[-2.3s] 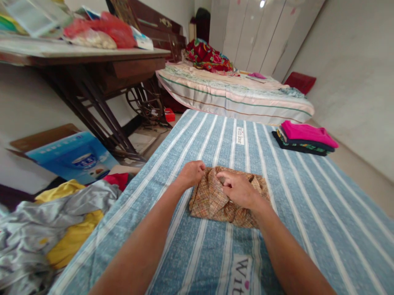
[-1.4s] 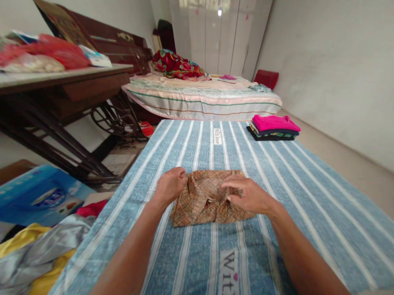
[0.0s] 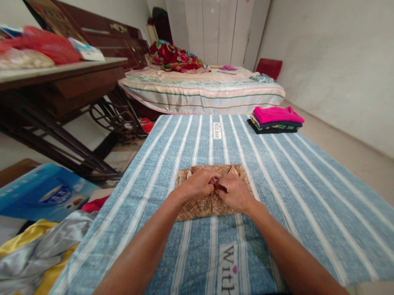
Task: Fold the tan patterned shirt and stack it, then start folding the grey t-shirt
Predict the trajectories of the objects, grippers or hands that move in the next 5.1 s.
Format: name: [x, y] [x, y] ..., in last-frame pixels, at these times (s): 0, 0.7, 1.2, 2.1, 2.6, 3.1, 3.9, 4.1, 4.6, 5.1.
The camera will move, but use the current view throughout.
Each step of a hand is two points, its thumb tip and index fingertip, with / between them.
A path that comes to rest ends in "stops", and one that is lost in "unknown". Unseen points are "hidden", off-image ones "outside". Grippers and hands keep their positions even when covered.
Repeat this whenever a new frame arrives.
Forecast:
left hand: [211, 189]/[216, 190] [208, 190]/[216, 190] [210, 189]/[215, 189] [209, 176]/[211, 173] [213, 186]/[215, 185] [213, 189]/[217, 189] [220, 197]/[226, 190] stops
right hand: [219, 188]/[216, 192] [227, 184]/[225, 186] [218, 202]/[213, 197] [216, 204]/[211, 197] [216, 203]/[210, 196] [247, 174]/[242, 174] [232, 170]/[237, 173] [231, 167]/[232, 169] [242, 167]/[243, 169] [238, 176]/[239, 176]

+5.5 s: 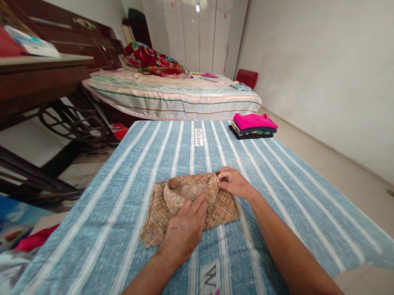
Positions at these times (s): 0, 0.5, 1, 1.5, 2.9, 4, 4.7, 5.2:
left hand: [201, 214]/[208, 205] [202, 214]/[207, 205] [202, 214]/[208, 206] [202, 214]/[208, 206] [202, 214]/[208, 207] [186, 211]/[193, 212] [155, 207]/[150, 221] [159, 193]/[151, 205]
right hand: [221, 185]/[219, 185] [218, 182]/[216, 182] [218, 183]/[217, 177] [219, 184]/[218, 178] [228, 207]/[238, 216] [227, 210]/[237, 217] [227, 211]/[236, 218] [226, 208]/[235, 214]

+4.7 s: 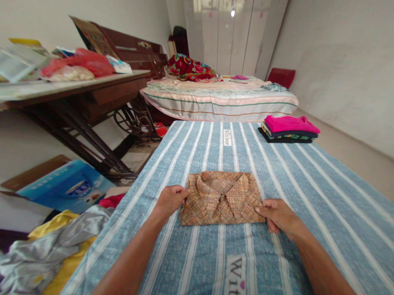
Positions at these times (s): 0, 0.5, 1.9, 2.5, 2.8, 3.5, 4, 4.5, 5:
left hand: [191, 190]/[186, 201] [194, 179]/[187, 188] [196, 182]/[195, 180] [195, 182]/[192, 183] [196, 180]/[192, 180] [193, 182]/[196, 181] [196, 181]/[195, 183] [194, 181]/[192, 179] [192, 183]/[192, 180]
right hand: [254, 208]/[263, 217] [253, 204]/[262, 213] [254, 207]/[264, 218] [254, 207]/[264, 218] [253, 206]/[263, 215] [256, 202]/[266, 216] [253, 185]/[258, 194] stops

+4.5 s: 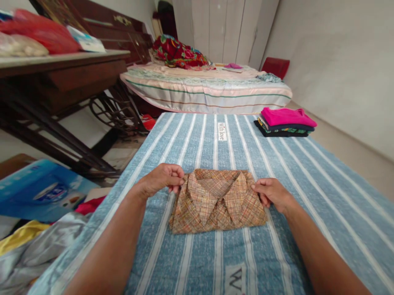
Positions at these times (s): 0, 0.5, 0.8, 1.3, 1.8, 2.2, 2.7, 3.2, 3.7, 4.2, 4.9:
left hand: [185, 184]/[182, 182] [183, 187]/[183, 183] [181, 187]/[183, 182] [182, 187]/[184, 184] [179, 186]/[183, 181] [178, 187]/[181, 183] [184, 185]/[183, 181] [182, 185]/[179, 171] [184, 184]/[179, 173] [184, 191]/[179, 180] [181, 189]/[177, 181]
right hand: [249, 186]/[256, 194] [250, 187]/[257, 194] [252, 184]/[255, 192] [212, 231]/[206, 216] [218, 228]/[211, 219] [218, 228]/[211, 218] [218, 228]/[211, 218] [219, 228]/[212, 217] [218, 228]/[212, 215] [215, 229]/[213, 211] [256, 190]/[254, 187]

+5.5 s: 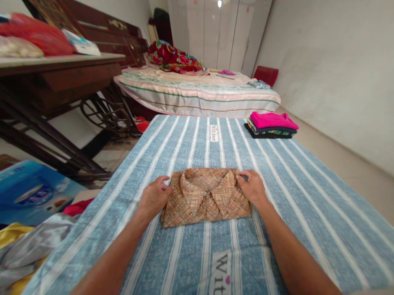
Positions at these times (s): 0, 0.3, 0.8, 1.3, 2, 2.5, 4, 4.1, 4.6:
right hand: [239, 176]/[238, 178] [237, 178]/[238, 182] [237, 175]/[239, 179] [239, 173]/[241, 177] [251, 208]/[250, 213] [248, 207]/[251, 214] [248, 207]/[253, 213] [248, 206]/[253, 213] [247, 202]/[252, 210]

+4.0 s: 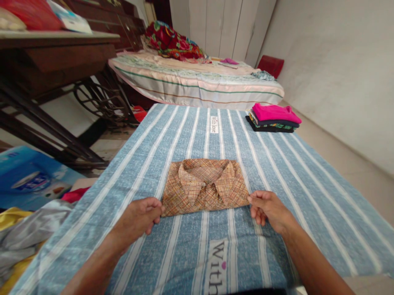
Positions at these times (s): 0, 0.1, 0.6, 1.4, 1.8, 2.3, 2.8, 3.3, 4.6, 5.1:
left hand: [167, 207]/[162, 215] [168, 205]/[160, 217] [169, 204]/[160, 217] [167, 204]/[161, 216] [166, 205]/[160, 216] [160, 202]/[157, 207] [189, 209]/[183, 186] [185, 208]/[182, 186] [196, 219]/[186, 190] [198, 219]/[186, 190]
right hand: [245, 198]/[250, 204] [245, 198]/[250, 204] [244, 194]/[249, 202] [246, 207]/[248, 209] [247, 206]/[253, 211] [253, 198]/[253, 203] [240, 205]/[229, 189] [244, 198]/[233, 184] unknown

